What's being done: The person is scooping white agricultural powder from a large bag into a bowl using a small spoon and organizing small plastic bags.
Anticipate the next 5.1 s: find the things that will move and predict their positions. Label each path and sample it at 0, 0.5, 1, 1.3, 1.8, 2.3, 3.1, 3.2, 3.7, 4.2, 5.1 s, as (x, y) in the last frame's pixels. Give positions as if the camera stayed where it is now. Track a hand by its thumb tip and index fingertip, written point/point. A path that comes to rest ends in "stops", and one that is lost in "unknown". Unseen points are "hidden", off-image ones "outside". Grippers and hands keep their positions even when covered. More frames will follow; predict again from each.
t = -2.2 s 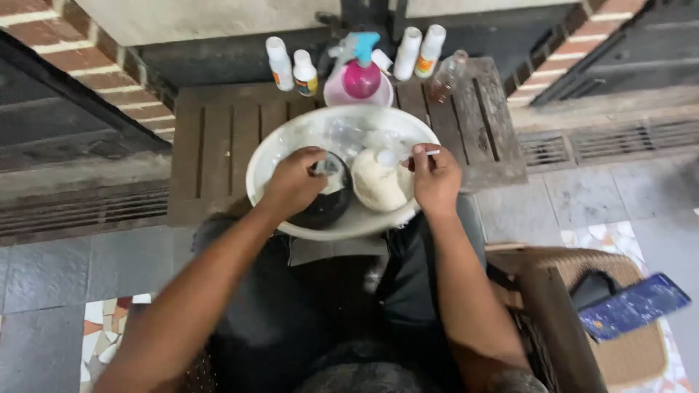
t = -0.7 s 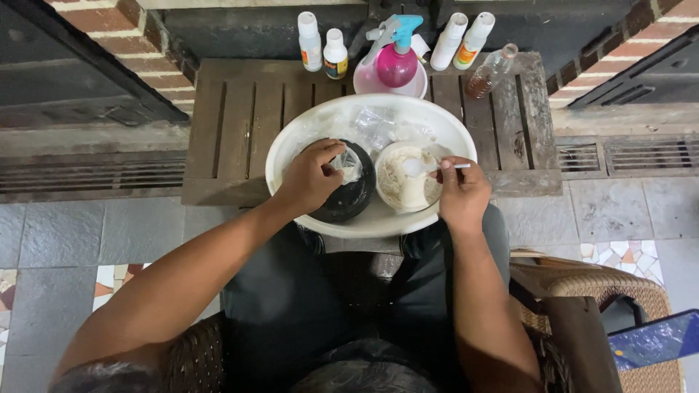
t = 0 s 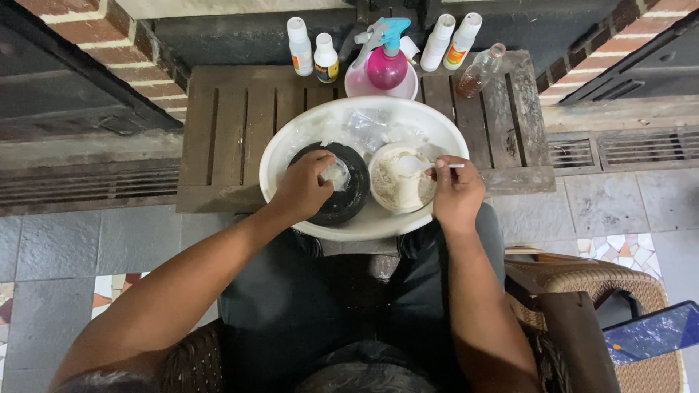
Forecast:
white plastic spoon: (428, 165) (430, 163) (427, 168) (432, 165) (432, 171) (351, 187) (417, 175) stops
right hand: (444, 160)/(440, 161) (449, 159)/(444, 159) (444, 164)/(440, 165) (452, 161)/(445, 162) (460, 166)/(450, 166) (352, 189)/(346, 190) (431, 172)/(428, 173) (435, 172)/(432, 173) (431, 166)/(428, 165) (425, 168)/(421, 168) (434, 166)/(431, 167)

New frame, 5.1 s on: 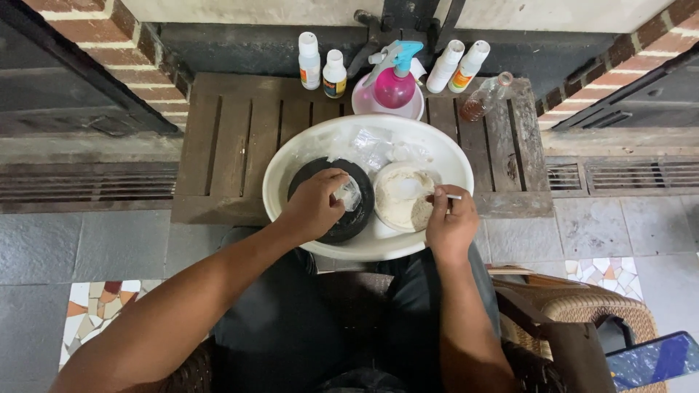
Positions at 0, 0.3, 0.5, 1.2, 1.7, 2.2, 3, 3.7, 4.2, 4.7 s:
white plastic spoon: (427, 193) (425, 193) (425, 193) (437, 193) (386, 201) (418, 194) (431, 191) (435, 190) (436, 191) (415, 197)
right hand: (443, 189)/(440, 190) (439, 189)/(436, 190) (437, 189)/(435, 190) (457, 189)/(451, 192) (397, 199)/(393, 202) (435, 193)/(428, 199) (444, 188)/(441, 190) (451, 187)/(446, 190) (455, 187)/(449, 188) (439, 192)/(432, 195)

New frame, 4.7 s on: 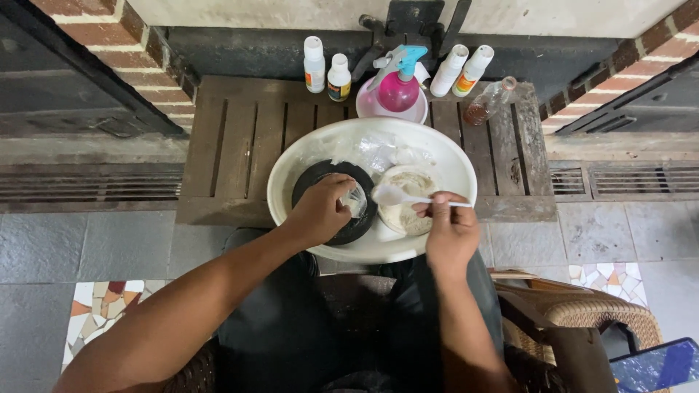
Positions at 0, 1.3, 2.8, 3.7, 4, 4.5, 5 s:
white plastic spoon: (418, 200) (358, 198) (437, 176) (427, 183) (427, 185) (428, 184) (432, 181)
small clear plastic bag of powder: (354, 200) (348, 197) (339, 192) (356, 195) stops
left hand: (346, 210)/(353, 186) (336, 199)/(345, 184) (332, 200)/(337, 180) (347, 197)/(351, 179) (349, 200)/(353, 183) stops
right hand: (443, 196)/(435, 199) (373, 199)/(363, 196) (441, 175)/(439, 172) (438, 180)/(436, 179) (438, 183)/(435, 181) (436, 181)/(434, 181) (444, 172)/(438, 177)

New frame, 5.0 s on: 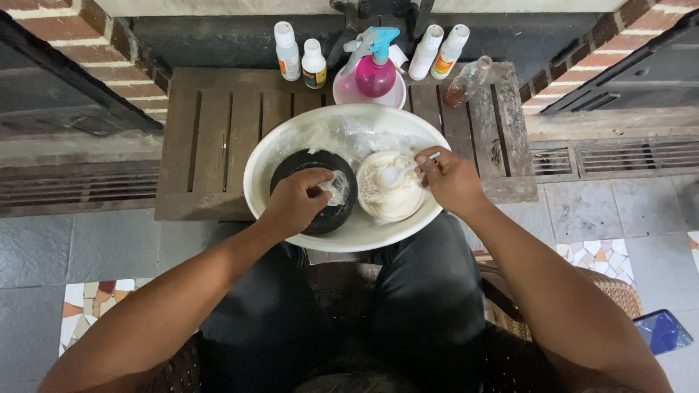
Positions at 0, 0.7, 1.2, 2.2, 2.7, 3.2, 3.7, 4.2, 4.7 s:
white plastic spoon: (408, 167) (367, 188) (418, 156) (437, 186) (441, 245) (439, 264) (433, 258) (434, 285) (413, 312)
small clear plastic bag of powder: (335, 188) (339, 189) (326, 187) (302, 212) (298, 276) (308, 296) (292, 288) (284, 315) (313, 326)
large white plastic basin: (348, 178) (348, 178) (348, 178) (351, 202) (350, 264) (341, 286) (342, 277) (346, 305) (347, 311)
left hand: (326, 193)/(332, 176) (331, 195)/(337, 175) (313, 184)/(311, 177) (275, 194)/(276, 195) (270, 259)/(270, 254) (291, 283)/(280, 314) (259, 278)/(261, 272) (254, 304)/(251, 300) (297, 313)/(307, 303)
right hand: (420, 157)/(415, 162) (382, 188)/(369, 184) (447, 143)/(437, 145) (474, 186)/(464, 186) (478, 238)/(464, 239) (457, 252)/(450, 254) (461, 246)/(453, 247) (452, 276)/(444, 275) (426, 307)/(410, 303)

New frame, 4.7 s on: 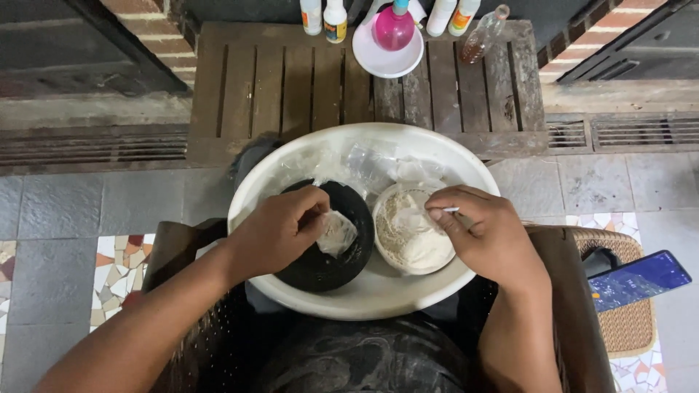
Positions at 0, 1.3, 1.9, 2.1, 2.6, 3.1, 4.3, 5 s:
white plastic spoon: (426, 215) (436, 208) (434, 216) (435, 220) (447, 232) (448, 228) (375, 253) (373, 257)
small clear plastic bag of powder: (334, 233) (331, 231) (327, 241) (327, 245) (327, 243) (315, 235) (355, 249) (363, 252)
large white plastic basin: (365, 221) (360, 224) (353, 233) (351, 240) (360, 241) stops
left hand: (321, 220)/(329, 213) (323, 211)/(328, 208) (317, 219)/(322, 212) (315, 220)/(319, 213) (314, 220)/(320, 210) (297, 203)/(301, 198) (341, 237)/(339, 224) (356, 264)/(366, 236)
right hand: (438, 211)/(423, 207) (450, 202)/(449, 203) (446, 210)/(442, 206) (448, 216)/(443, 214) (457, 230)/(454, 226) (458, 221)/(458, 221) (410, 249)/(403, 245) (388, 263)/(399, 259)

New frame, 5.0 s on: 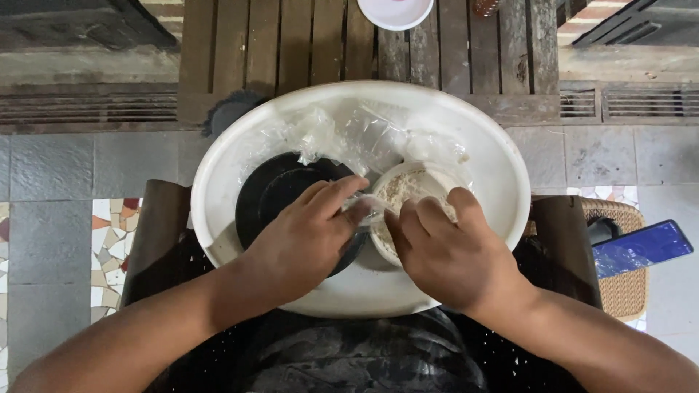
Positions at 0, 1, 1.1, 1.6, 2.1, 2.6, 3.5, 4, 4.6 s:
white plastic spoon: (377, 216) (383, 223) (384, 222) (406, 219) (429, 199) (433, 180) (431, 186) (464, 183) (398, 204)
small clear plastic bag of powder: (367, 211) (377, 213) (372, 212) (373, 214) (376, 205) (387, 191) (383, 196) stops
left hand: (359, 223)/(370, 195) (364, 226)/(383, 196) (362, 227)/(372, 211) (370, 233)/(378, 214) (371, 221)/(379, 184) (380, 207)/(390, 181) (371, 211)/(383, 174) (370, 215)/(387, 174) (379, 220)/(391, 175)
right hand: (393, 222)/(405, 219) (396, 219)/(418, 231) (400, 219)/(416, 228) (436, 214)/(403, 208) (454, 188)/(442, 194) (457, 164)/(448, 170) (452, 174)/(444, 182) (466, 184)/(473, 181) (442, 206)/(418, 195)

